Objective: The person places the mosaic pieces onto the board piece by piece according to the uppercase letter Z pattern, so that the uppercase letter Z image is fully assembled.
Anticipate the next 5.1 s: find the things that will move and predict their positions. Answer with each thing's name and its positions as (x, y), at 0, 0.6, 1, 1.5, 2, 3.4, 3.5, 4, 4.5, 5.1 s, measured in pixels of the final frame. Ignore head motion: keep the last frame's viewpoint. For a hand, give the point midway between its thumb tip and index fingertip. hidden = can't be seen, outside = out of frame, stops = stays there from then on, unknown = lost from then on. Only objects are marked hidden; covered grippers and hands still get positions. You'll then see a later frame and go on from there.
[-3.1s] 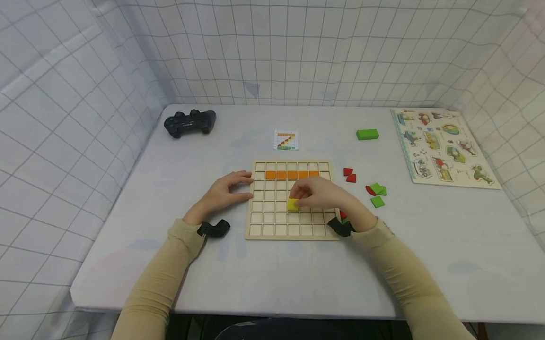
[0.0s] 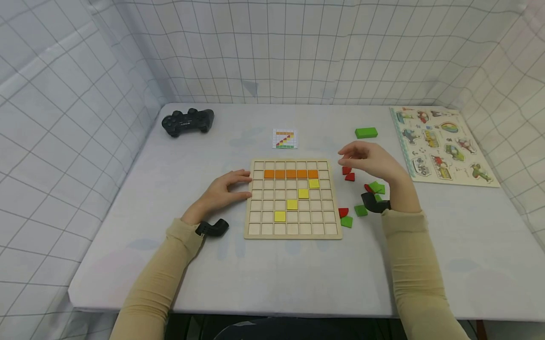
red quarter-circle tile: (347, 170) (347, 170) (347, 170) (346, 171) (346, 170) (349, 167) (348, 167) (332, 162) (305, 175) (303, 183)
right hand: (330, 159) (334, 158) (334, 162) (334, 165) (335, 166) (335, 168) (335, 168) (321, 164) (296, 173) (295, 180)

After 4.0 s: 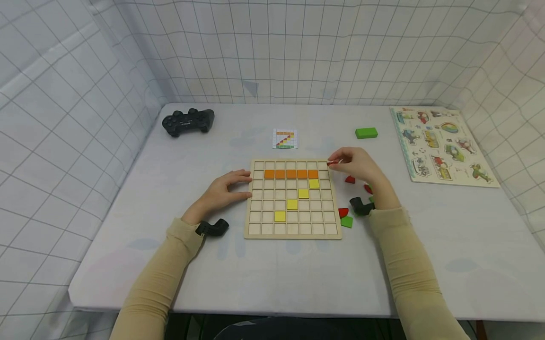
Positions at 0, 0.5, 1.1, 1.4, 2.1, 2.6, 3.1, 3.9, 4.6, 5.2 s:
red quarter-circle tile: (332, 162) (305, 175) (303, 183) stops
right hand: (321, 164) (296, 173) (295, 180) (295, 181) (316, 166) (340, 164) (342, 171) (343, 176) stops

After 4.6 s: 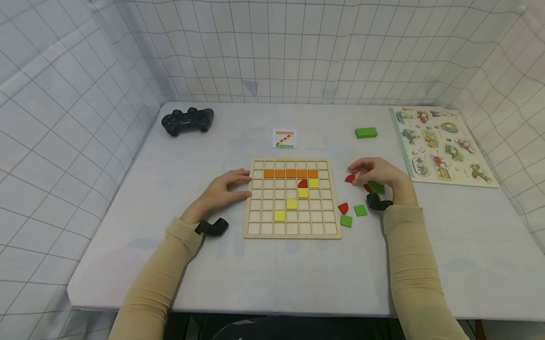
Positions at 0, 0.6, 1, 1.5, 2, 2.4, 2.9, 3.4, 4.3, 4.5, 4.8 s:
red quarter-circle tile: (350, 178) (350, 177) (352, 177) (342, 169) (314, 164) (294, 182) (292, 193) stops
right hand: (342, 177) (343, 177) (342, 177) (334, 170) (307, 163) (288, 179) (285, 189) (284, 192) (320, 169) (333, 166) (345, 166)

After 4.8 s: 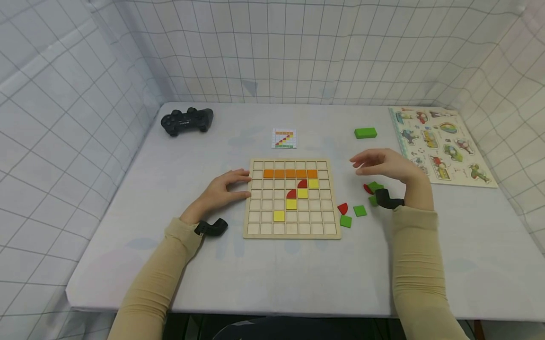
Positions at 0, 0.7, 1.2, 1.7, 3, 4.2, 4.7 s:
green square tile: (375, 186) (375, 186) (375, 186) (374, 187) (355, 172) (280, 202) (276, 218)
right hand: (345, 167) (354, 175) (360, 179) (362, 182) (348, 171) (276, 201) (270, 216)

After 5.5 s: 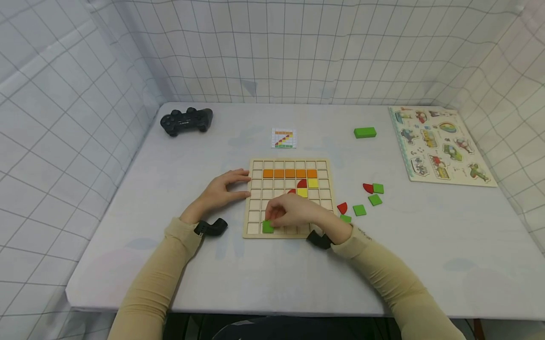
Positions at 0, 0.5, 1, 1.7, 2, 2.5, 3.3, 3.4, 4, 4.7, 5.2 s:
right hand: (261, 223) (259, 224) (268, 210) (335, 165) (352, 163) (363, 168) (361, 177) (361, 178) (359, 181) stops

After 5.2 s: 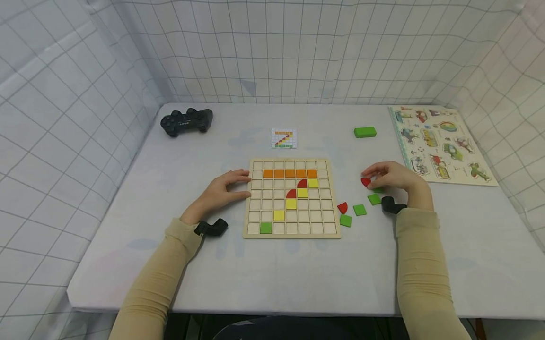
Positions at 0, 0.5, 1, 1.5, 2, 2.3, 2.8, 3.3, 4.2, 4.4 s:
red quarter-circle tile: (366, 181) (366, 181) (366, 182) (331, 176) (296, 184) (282, 195) (279, 201) stops
right hand: (356, 181) (355, 181) (355, 180) (325, 173) (290, 182) (277, 192) (272, 199) (272, 203) (278, 194) (294, 181)

